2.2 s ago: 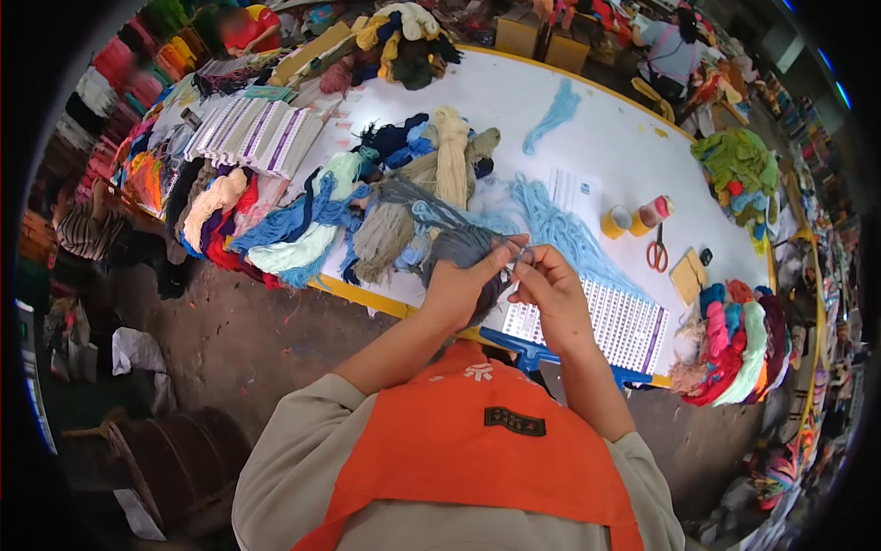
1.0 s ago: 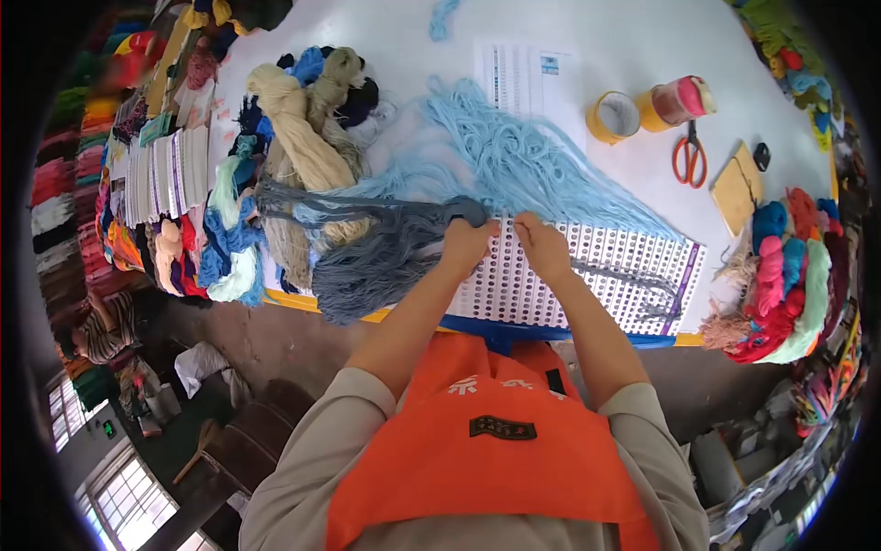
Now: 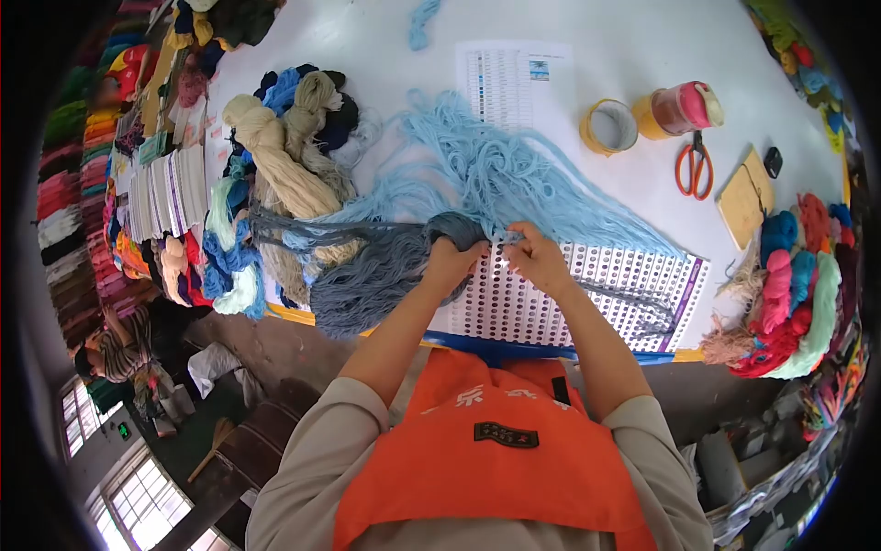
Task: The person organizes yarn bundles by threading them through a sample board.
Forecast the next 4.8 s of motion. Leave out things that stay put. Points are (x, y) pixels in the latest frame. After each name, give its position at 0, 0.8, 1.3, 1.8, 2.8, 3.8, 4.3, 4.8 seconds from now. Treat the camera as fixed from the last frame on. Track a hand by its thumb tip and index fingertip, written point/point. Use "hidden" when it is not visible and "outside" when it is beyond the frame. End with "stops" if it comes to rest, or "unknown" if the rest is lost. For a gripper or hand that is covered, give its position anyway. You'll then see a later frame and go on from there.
dark grey-blue yarn bundle: (385, 267) (358, 285) (289, 371) (268, 472) (269, 493) (302, 331) (392, 265) (403, 259)
grey-blue yarn strand: (622, 296) (426, 238) hidden hidden hidden hidden hidden hidden
grey-blue yarn strand: hidden hidden hidden hidden hidden (615, 329) (594, 308) (600, 301)
left hand: (484, 246)/(481, 252) (336, 240)/(339, 256) (294, 347)/(326, 336) (277, 488)/(302, 480) (284, 514)/(299, 509) (194, 297)/(203, 285) (504, 252)/(495, 266) (506, 248)/(497, 257)
right hand: (508, 250)/(510, 232) (507, 243)/(511, 238) (455, 290)/(469, 262) (323, 492)/(320, 484) (317, 517)/(316, 510) (781, 363)/(776, 358) (518, 254)/(521, 250) (522, 250)/(523, 244)

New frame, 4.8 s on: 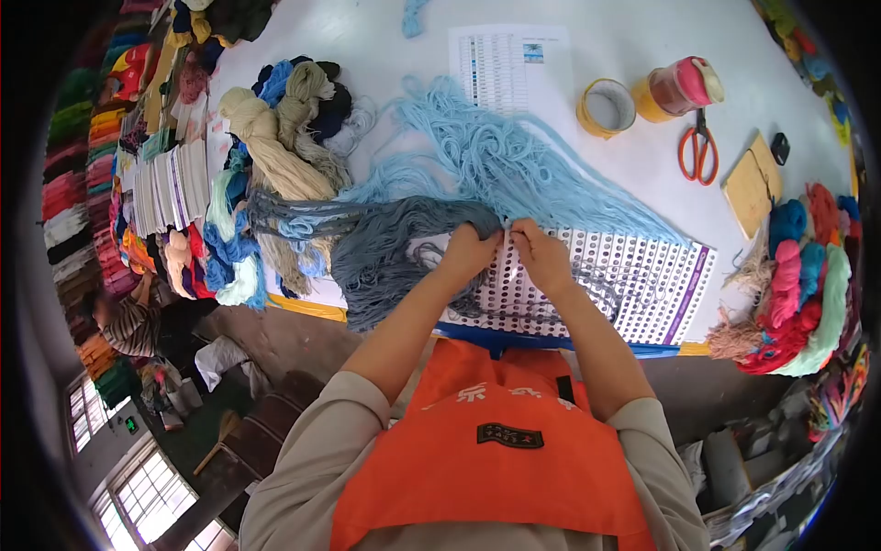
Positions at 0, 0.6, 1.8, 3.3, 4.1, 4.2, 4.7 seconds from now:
dark grey-blue yarn bundle: (396, 245) (399, 243) (403, 257) (279, 288) (249, 444) (245, 450) (244, 468)
grey-blue yarn strand: (600, 289) (601, 289) (583, 286) (416, 220) hidden hidden hidden
left hand: (501, 234)/(493, 243) (488, 226)/(489, 235) (499, 265)/(503, 264) (171, 286)/(200, 247) (254, 463)/(280, 447) (252, 470)/(276, 458) (231, 485)/(268, 464)
right hand: (517, 235)/(518, 229) (517, 236)/(519, 221) (507, 242)/(520, 216) (510, 239)/(518, 214) (295, 467)/(293, 458) (294, 473)/(291, 463) (293, 477)/(292, 465)

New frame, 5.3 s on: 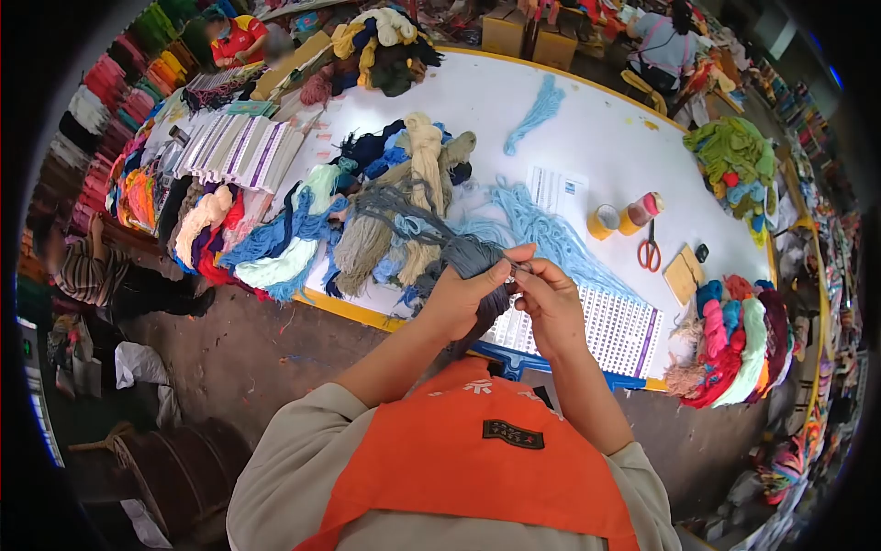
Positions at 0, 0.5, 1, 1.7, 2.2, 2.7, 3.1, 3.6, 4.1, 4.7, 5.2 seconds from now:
dark grey-blue yarn bundle: (471, 264) (401, 289) (429, 264) (454, 242) (469, 268) (484, 262) (492, 259) (490, 264) (475, 234) (503, 261) (487, 279)
grey-blue yarn strand: hidden hidden hidden (657, 327) (626, 313) (629, 310) (628, 308) (628, 314) (508, 256) hidden hidden
left hand: (502, 259)/(526, 254) (467, 272)/(472, 269) unknown
right hand: (522, 273)/(518, 270) (477, 290)/(472, 295) unknown

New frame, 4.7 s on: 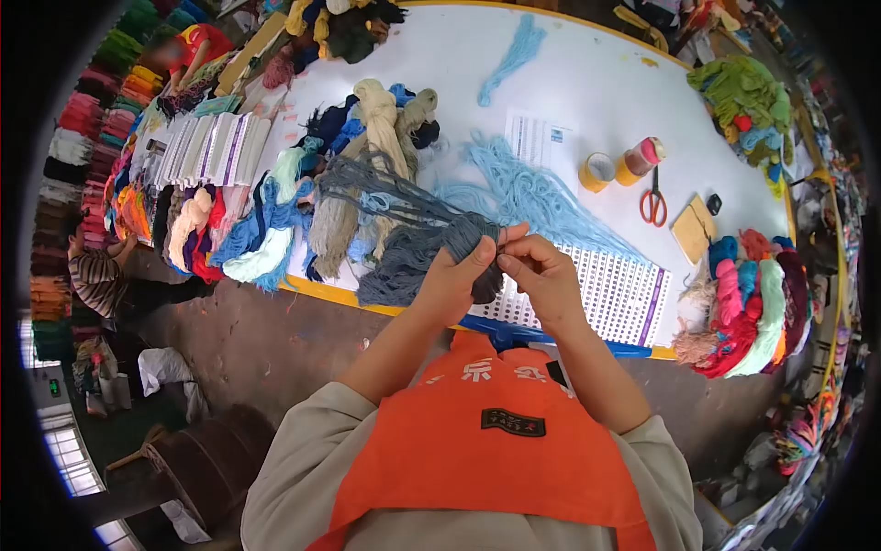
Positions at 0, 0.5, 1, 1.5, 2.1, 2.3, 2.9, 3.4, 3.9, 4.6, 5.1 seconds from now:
dark grey-blue yarn bundle: (434, 253) (412, 279) (408, 282) (416, 260) (409, 239) (453, 225) (477, 232) (489, 226) (488, 228) (501, 221) (492, 220)
grey-blue yarn strand: hidden hidden hidden hidden (653, 318) (670, 299) (638, 274) (640, 275) (638, 276) (637, 272) (521, 232)
left hand: (488, 237)/(516, 233) (474, 271)/(487, 269) (455, 264)/(497, 259) (479, 248)/(484, 256) (316, 179)/(327, 174) (510, 219)/(514, 222) (549, 245)/(544, 252) (542, 232)/(540, 240) (542, 235)/(541, 242) (562, 239)/(563, 241) (478, 200)/(474, 208)
right hand: (502, 263)/(503, 260) (500, 282)/(496, 280) (486, 283)/(484, 274) (499, 288)/(493, 288) (742, 319)/(739, 316) (637, 255)/(631, 255) (562, 241)/(565, 235) (563, 241)/(560, 235) (563, 242)/(561, 235) (562, 244)/(560, 235) (561, 237)/(561, 239)

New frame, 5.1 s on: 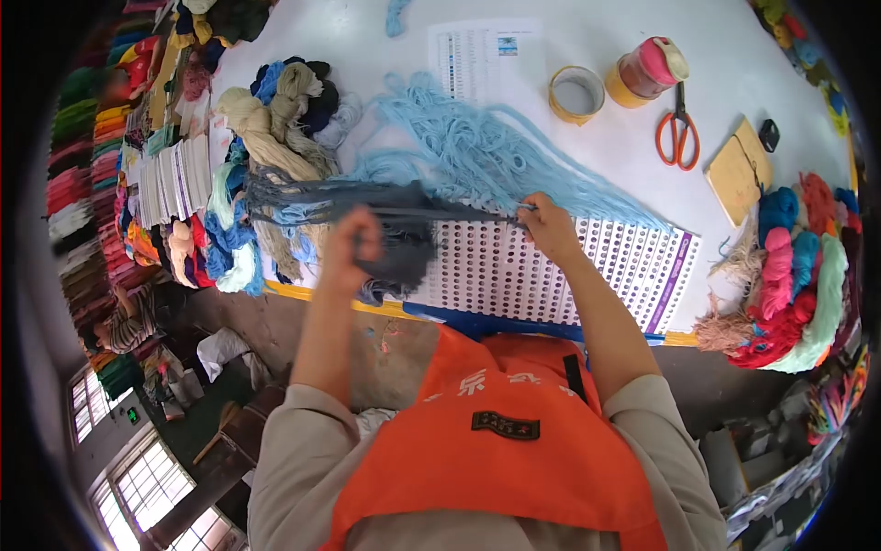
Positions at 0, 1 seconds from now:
dark grey-blue yarn bundle: (391, 234) (278, 397)
left hand: (366, 212)/(361, 228) (306, 416)/(332, 398)
right hand: (520, 212)/(525, 208) (343, 418)/(343, 412)

